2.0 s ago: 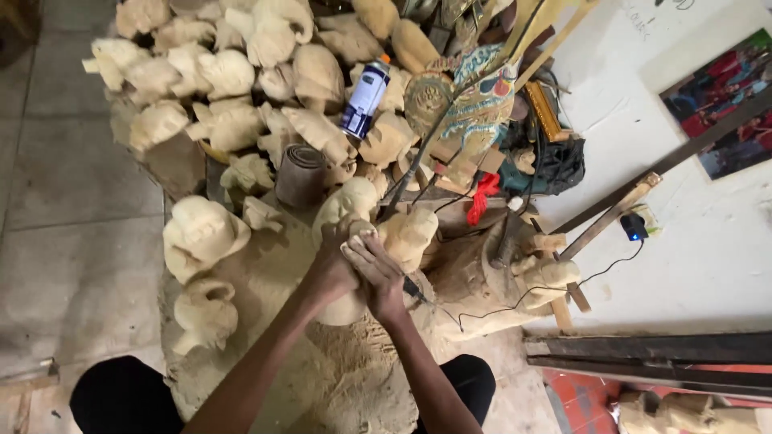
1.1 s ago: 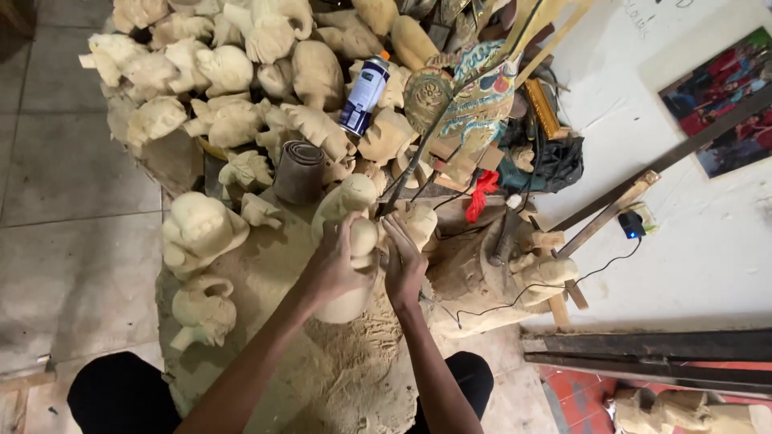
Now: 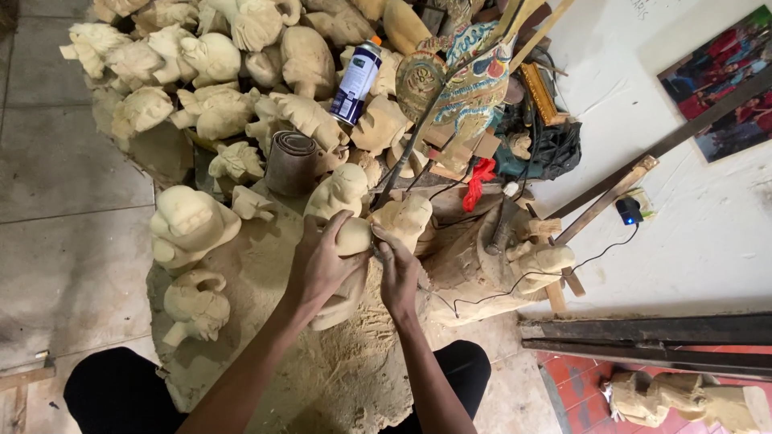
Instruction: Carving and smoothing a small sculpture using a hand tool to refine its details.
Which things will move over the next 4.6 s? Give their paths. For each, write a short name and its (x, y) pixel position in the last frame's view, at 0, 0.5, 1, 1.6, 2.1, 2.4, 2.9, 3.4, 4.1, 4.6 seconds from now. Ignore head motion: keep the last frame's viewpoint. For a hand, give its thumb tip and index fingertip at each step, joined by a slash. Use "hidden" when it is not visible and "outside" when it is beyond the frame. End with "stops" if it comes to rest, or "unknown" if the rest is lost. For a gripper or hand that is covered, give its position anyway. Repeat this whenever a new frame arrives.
smooth seated wooden figure: (341, 275) (346, 278) (350, 279) (357, 269) (358, 274) (357, 275) (358, 277) (359, 277) (357, 270) (344, 270)
small folded sandpaper piece: (375, 234) (369, 222) (368, 220) (366, 221) (368, 218) (353, 227) (349, 234) (363, 222) (364, 217) (354, 220)
left hand: (370, 251)/(350, 211) (365, 243)/(350, 208) (367, 242)/(348, 207) (367, 252)/(357, 207) (364, 259)/(356, 214) (362, 256)/(361, 209) (359, 263)/(356, 212) (375, 257)/(355, 214) (373, 253)/(360, 209) (360, 249)/(350, 206)
right hand: (381, 244)/(372, 230) (375, 230)/(366, 214) (375, 226)/(364, 211) (367, 245)/(357, 229) (368, 237)/(362, 231) (368, 253)/(347, 238) (350, 259)/(340, 249) (366, 237)/(364, 228) (367, 242)/(362, 229) (345, 235)/(338, 225)

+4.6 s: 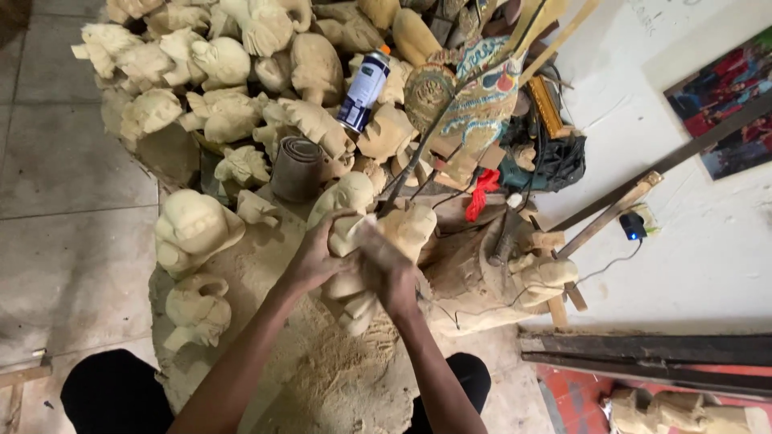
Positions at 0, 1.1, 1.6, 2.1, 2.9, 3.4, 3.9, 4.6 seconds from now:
smooth seated wooden figure: (351, 277) (347, 264) (344, 258) (338, 264) stops
small folded sandpaper piece: (362, 228) (356, 237) (389, 225) (360, 245) (368, 245) (373, 256) (370, 243) (365, 252)
left hand: (367, 257)/(359, 214) (372, 264)/(359, 218) (375, 262)/(353, 220) (376, 281)/(360, 224) stops
right hand: (353, 243)/(346, 232) (365, 254)/(351, 247) (396, 237)/(384, 229) (358, 268)/(350, 257) (374, 265)/(370, 253) (373, 269)/(370, 258) (373, 254)/(363, 244) (366, 259)/(360, 252)

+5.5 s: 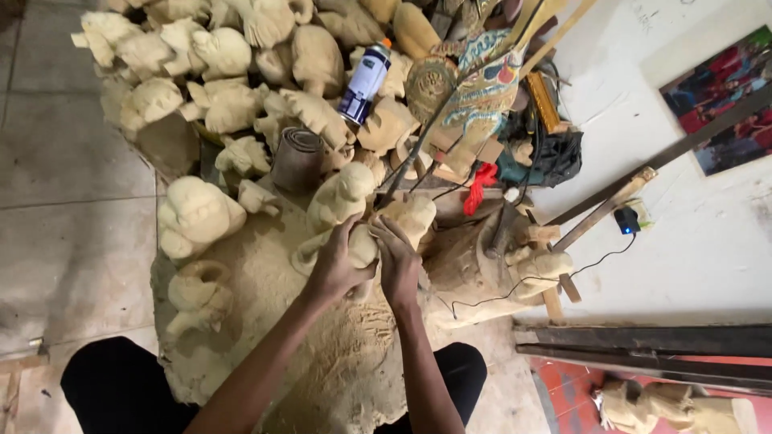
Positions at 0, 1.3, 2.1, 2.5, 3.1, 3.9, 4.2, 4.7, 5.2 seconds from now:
smooth seated wooden figure: (344, 253) (355, 252) (357, 244) (358, 242) (358, 243) (364, 246) (352, 251) stops
small folded sandpaper piece: (378, 224) (385, 235) (381, 221) (381, 228) (365, 237) (390, 224) (427, 216) (405, 222) (385, 228)
left hand: (375, 265)/(360, 211) (368, 279)/(359, 225) (377, 264)/(359, 218) (374, 268)/(361, 218) (374, 268)/(367, 226) (371, 267)/(360, 220) (365, 267)/(345, 215) stops
right hand: (379, 238)/(370, 227) (388, 243)/(375, 232) (380, 235)/(373, 228) (377, 243)/(370, 229) (363, 253)/(357, 247) (388, 233)/(383, 228) (432, 230)/(423, 218) (365, 221)/(360, 212) (389, 230)/(382, 224)

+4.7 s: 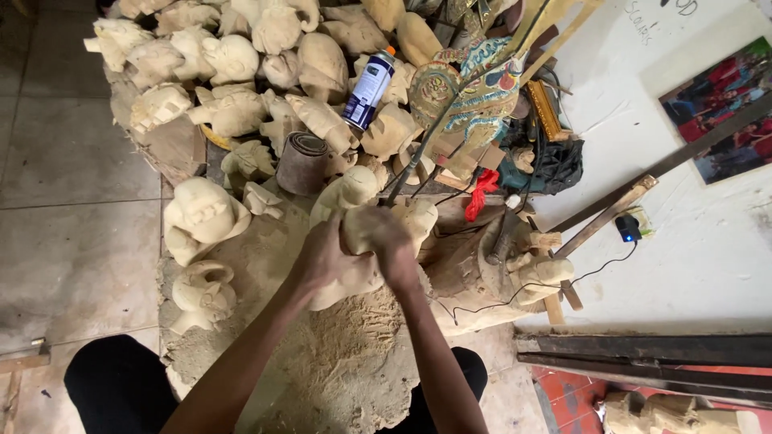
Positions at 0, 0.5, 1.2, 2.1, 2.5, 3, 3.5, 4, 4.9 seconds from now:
smooth seated wooden figure: (352, 256) (354, 256) (333, 263) (318, 270) stops
small folded sandpaper piece: (409, 227) (389, 233) (366, 271) stops
small rough wooden carving: (262, 200) (262, 200) (262, 200) (268, 196) (272, 192) (283, 194) (284, 162) (407, 225) (373, 298)
left hand: (381, 257)/(355, 219) (371, 267)/(351, 216) (343, 292)/(324, 234) (270, 225)/(260, 183) (270, 222)/(264, 187) (277, 226)/(280, 187) (287, 201)/(280, 148) (411, 297)/(422, 231) (353, 326)/(355, 312)
right hand: (370, 225)/(365, 216) (392, 235)/(386, 229) (364, 249)/(361, 243) (282, 207)/(272, 193) (284, 197)/(294, 206) (288, 196)/(297, 205) (290, 192)/(286, 178) (398, 254)/(407, 240) (370, 312)/(387, 273)

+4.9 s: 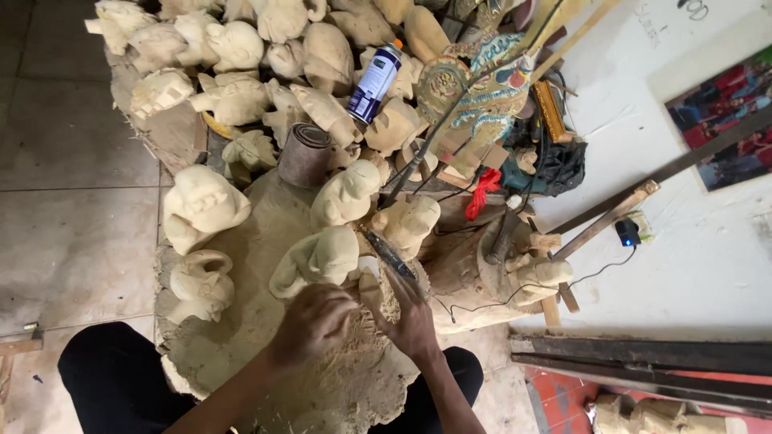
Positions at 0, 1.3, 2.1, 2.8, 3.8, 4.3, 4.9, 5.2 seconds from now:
smooth seated wooden figure: (317, 262) (283, 212) (277, 224) stops
small rough wooden carving: (370, 291) (362, 287) (362, 287) (358, 284) (351, 266) (344, 252) stops
corded rotary carving tool: (388, 256) (388, 256) (388, 256) (388, 256) (393, 261) (377, 269) (378, 259) (371, 256)
left hand: (350, 318)/(352, 304) (294, 235)/(266, 192) (311, 252)/(281, 222) (364, 305)/(361, 261) (352, 288)/(347, 258) (335, 269)/(341, 240) (348, 266)/(346, 237) (343, 271)/(347, 240)
right hand: (367, 304)/(385, 266) (294, 254)/(300, 189) (359, 241)/(371, 200) (392, 279)/(396, 256) (396, 294)/(401, 256) (371, 287)/(376, 266) (378, 273)/(379, 251) (370, 264)/(372, 245)

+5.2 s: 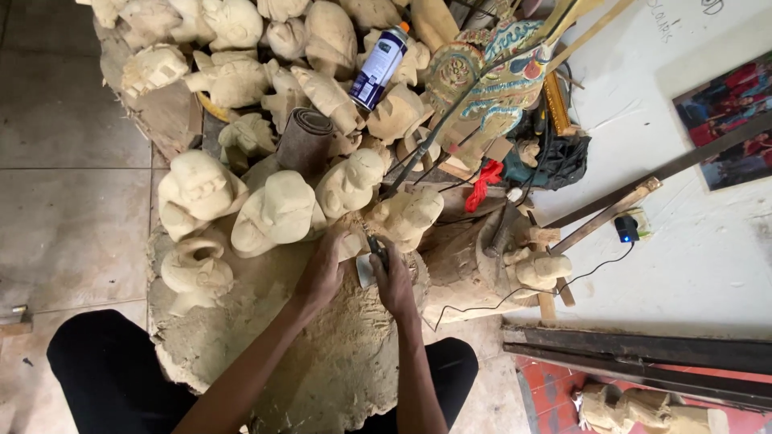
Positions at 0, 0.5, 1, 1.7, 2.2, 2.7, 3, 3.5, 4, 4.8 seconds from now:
left hand: (343, 262)/(348, 231) (355, 253)/(349, 226) stops
right hand: (371, 256)/(374, 237) (375, 261)/(378, 244) (373, 261)/(374, 244) (376, 261)/(375, 246) (375, 254)/(374, 239) (372, 253)/(374, 243) (373, 252)/(371, 239) (375, 251)/(375, 239) (372, 255)/(373, 242) (372, 259)/(369, 253)

